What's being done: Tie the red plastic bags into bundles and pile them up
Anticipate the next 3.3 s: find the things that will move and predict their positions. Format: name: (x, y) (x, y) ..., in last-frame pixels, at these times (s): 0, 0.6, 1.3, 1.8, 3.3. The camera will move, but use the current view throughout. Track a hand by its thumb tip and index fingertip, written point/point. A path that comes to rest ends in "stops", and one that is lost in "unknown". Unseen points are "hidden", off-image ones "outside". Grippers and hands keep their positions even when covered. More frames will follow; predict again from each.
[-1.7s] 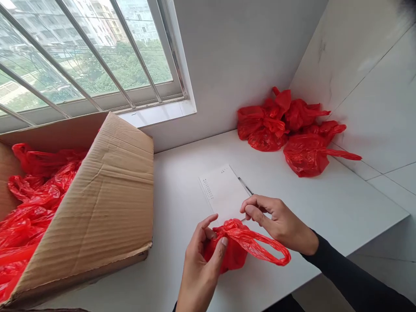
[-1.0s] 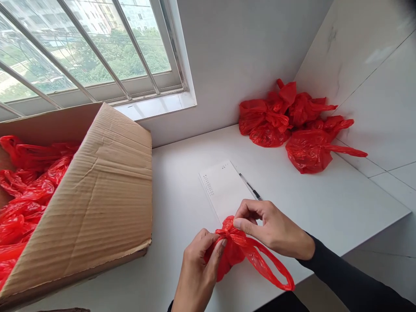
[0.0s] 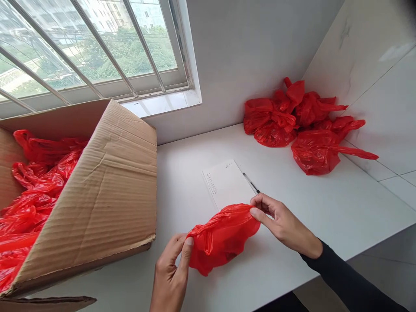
red plastic bag: (221, 237) (220, 240) (216, 249) (209, 248) (205, 254)
left hand: (195, 243)/(201, 235) (191, 240)/(191, 228) (207, 256)/(197, 234) (200, 246)/(200, 246) unknown
right hand: (251, 209)/(251, 214) (268, 215)/(265, 220) (237, 248)/(233, 251) (233, 265)/(212, 271) (222, 248)/(217, 252)

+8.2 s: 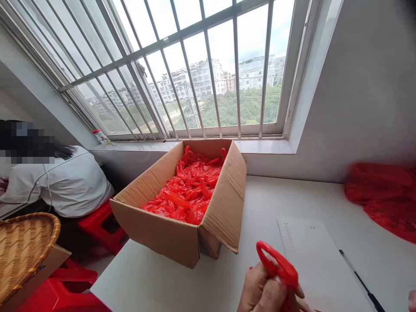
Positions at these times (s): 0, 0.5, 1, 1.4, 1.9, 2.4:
red plastic bag: (283, 282) (312, 297) outside outside outside outside

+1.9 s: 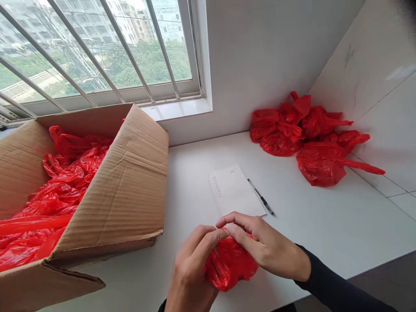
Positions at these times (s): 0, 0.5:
left hand: (224, 250)/(233, 238) (214, 245)/(214, 215)
right hand: (229, 228)/(216, 230) (228, 235)/(227, 237)

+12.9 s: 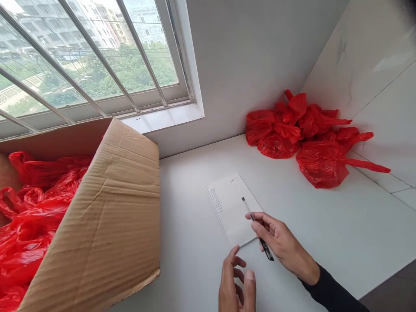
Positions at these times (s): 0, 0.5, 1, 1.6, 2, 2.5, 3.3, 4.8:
black and clear pen: (256, 226) (250, 244) (268, 208) (241, 209) (242, 210) (243, 210) (243, 210) (245, 208)
black pen cap: (268, 253) (241, 278) (218, 277) (232, 255) stops
right hand: (255, 221)/(249, 216) (241, 244)/(243, 263) (254, 210)/(252, 212) (226, 213)/(225, 213) (229, 214)/(225, 214) stops

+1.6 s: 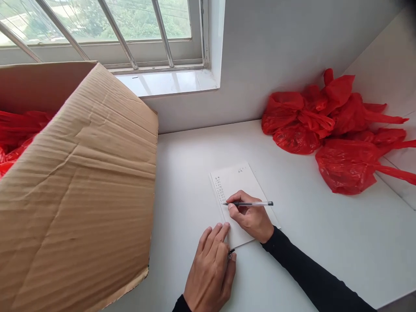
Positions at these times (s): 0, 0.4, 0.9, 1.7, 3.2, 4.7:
black and clear pen: (248, 204) (250, 206) (249, 206) (251, 205) (253, 204) (268, 204)
right hand: (230, 206)/(229, 206) (232, 207)/(228, 207) (232, 207)/(228, 206) (234, 208)/(229, 208) (235, 206)/(231, 206) (246, 199)/(239, 200)

